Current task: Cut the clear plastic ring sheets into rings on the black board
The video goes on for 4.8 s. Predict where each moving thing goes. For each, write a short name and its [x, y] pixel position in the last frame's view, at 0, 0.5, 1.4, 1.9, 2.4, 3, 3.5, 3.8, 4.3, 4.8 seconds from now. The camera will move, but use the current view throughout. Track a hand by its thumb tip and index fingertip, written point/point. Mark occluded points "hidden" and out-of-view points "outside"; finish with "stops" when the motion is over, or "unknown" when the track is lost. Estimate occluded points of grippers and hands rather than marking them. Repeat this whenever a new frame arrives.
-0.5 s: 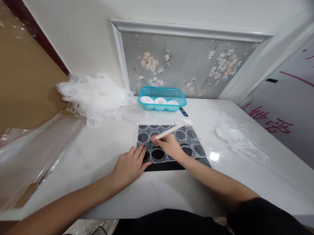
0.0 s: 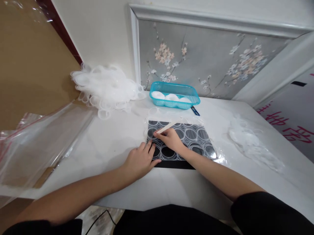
white pen-style craft knife: [166, 128] [154, 145] [179, 130] [169, 146] [195, 135] [193, 132] [186, 130] [274, 109] [212, 131] [209, 132]
clear plastic ring sheet: [177, 138] [178, 138] [178, 139] [179, 138] [178, 136] [179, 135] [178, 134] [181, 133] [180, 132] [179, 131]
bunch of cut clear plastic rings: hidden [161, 132] [169, 134] [174, 135] hidden hidden hidden hidden hidden hidden
left hand: [159, 160]/[154, 145] [158, 159]/[153, 146] [164, 159]/[162, 143] [163, 163]/[162, 142] [167, 157]/[164, 141] [181, 159]/[177, 140] [182, 164]/[178, 141] [179, 158]/[177, 141] [200, 159]/[191, 139] [198, 157]/[190, 140]
right hand: [154, 134]/[154, 135] [155, 137]/[151, 137] [165, 135]/[163, 137] [165, 140]/[160, 140] [185, 132]/[180, 132] [180, 135]/[177, 136] [186, 127]/[180, 125] [251, 110]/[249, 109] [195, 133]/[192, 136] [195, 133]/[192, 134]

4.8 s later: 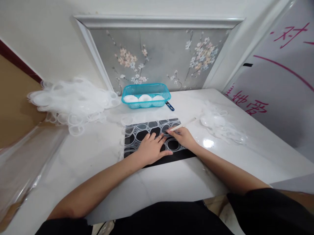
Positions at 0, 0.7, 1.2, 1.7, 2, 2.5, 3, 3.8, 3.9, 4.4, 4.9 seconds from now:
white pen-style craft knife: [181, 126] [197, 121] [189, 125] [223, 101] [220, 126] [199, 135] [201, 140] [187, 131] [189, 128] [144, 136] [140, 140]
clear plastic ring sheet: [154, 132] [155, 130] [154, 130] [154, 130] [157, 132] [154, 136] [157, 141] [156, 140] [156, 141] [155, 142] [154, 143]
left hand: [173, 152]/[166, 137] [175, 148]/[167, 139] [182, 150]/[176, 134] [181, 152]/[176, 137] [157, 161]/[151, 144] [126, 166]/[126, 168] [122, 180]/[123, 184] [127, 162]/[118, 168] [128, 163]/[121, 167] [134, 170]/[130, 160] [133, 173]/[129, 159]
right hand: [168, 131]/[167, 132] [185, 118]/[181, 120] [179, 128]/[177, 130] [214, 100]/[211, 102] [203, 132]/[200, 135] [189, 144]/[189, 148] [195, 149]/[195, 154] [187, 141]/[193, 143] [187, 136]/[192, 139] [132, 150]/[131, 151] [128, 151]/[128, 152]

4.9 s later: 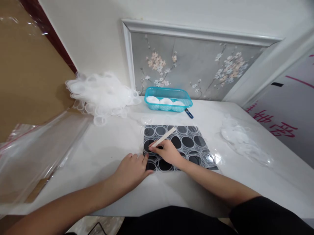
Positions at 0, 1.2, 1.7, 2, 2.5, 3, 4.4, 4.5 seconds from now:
white pen-style craft knife: [162, 138] [190, 126] [193, 128] [179, 139] [169, 160] [195, 139] [210, 141] [225, 137]
left hand: [151, 171]/[147, 156] [151, 165]/[146, 159] [151, 157]/[150, 153] [155, 165]/[161, 154] [157, 167]/[162, 157] [168, 167]/[168, 155] [188, 170]/[182, 150] [192, 172]/[186, 150]
right hand: [150, 148]/[149, 149] [172, 122]/[167, 123] [175, 129]/[171, 129] [164, 146]/[162, 147] [164, 150]/[159, 150] [180, 143]/[177, 145] [198, 137]/[193, 137] [206, 132]/[200, 130]

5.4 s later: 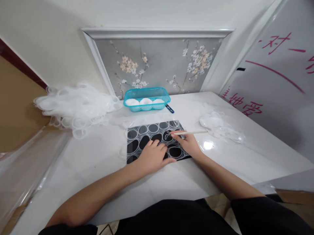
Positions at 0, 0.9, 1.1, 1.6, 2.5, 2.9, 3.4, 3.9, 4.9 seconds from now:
white pen-style craft knife: [189, 133] [185, 134] [192, 130] [182, 139] [180, 133] [174, 147] [209, 125] [193, 131] [193, 131]
left hand: [175, 159]/[167, 149] [164, 139]/[165, 141] [157, 141]/[157, 142] [165, 144]/[166, 131] [175, 166]/[170, 147] [175, 171]/[170, 147] [177, 165]/[171, 147] [187, 164]/[179, 143] [185, 164]/[179, 144]
right hand: [172, 135]/[170, 134] [170, 139]/[166, 138] [176, 131]/[173, 130] [183, 131]/[176, 132] [169, 137]/[167, 137] [170, 145]/[163, 142] [192, 122]/[189, 123] [182, 133]/[179, 133] [182, 133]/[180, 134]

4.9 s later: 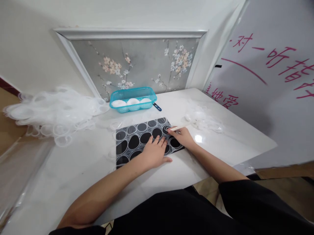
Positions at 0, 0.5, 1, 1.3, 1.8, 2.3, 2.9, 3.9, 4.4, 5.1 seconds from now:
white pen-style craft knife: [179, 127] [178, 128] [179, 128] [172, 133] [181, 109] [162, 109] [160, 119] [143, 142] stops
clear plastic ring sheet: [145, 139] [145, 139] [145, 139] [145, 139] [144, 146] stops
bunch of cut clear plastic rings: hidden hidden hidden hidden [159, 125] [140, 124] [140, 134] [105, 129] [130, 135] [132, 141]
right hand: [168, 130]/[167, 131] [168, 132]/[166, 132] [169, 132]/[166, 132] [172, 130]/[166, 128] [164, 115]/[159, 117] [144, 116]/[141, 118] [147, 135]/[143, 137] [141, 122]/[133, 120] [127, 158]/[121, 154] [167, 150]/[121, 125]

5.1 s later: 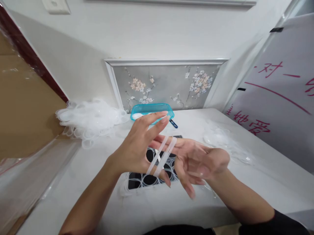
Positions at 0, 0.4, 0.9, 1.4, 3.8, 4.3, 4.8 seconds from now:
white pen-style craft knife: [158, 157] [158, 157] [158, 157] [158, 157] [158, 157] [157, 157] [214, 178]
bunch of cut clear plastic rings: [161, 157] [168, 157] [157, 160] [165, 170] [162, 114] stops
left hand: [171, 180]/[172, 119] [174, 177]/[153, 114] [163, 138]/[157, 115] [176, 195]/[161, 132] unknown
right hand: [200, 175]/[150, 139] [226, 186]/[151, 144] [183, 206]/[143, 179] [182, 185]/[155, 155] [160, 112]/[162, 115] [158, 160]/[163, 163] [197, 174]/[205, 173]

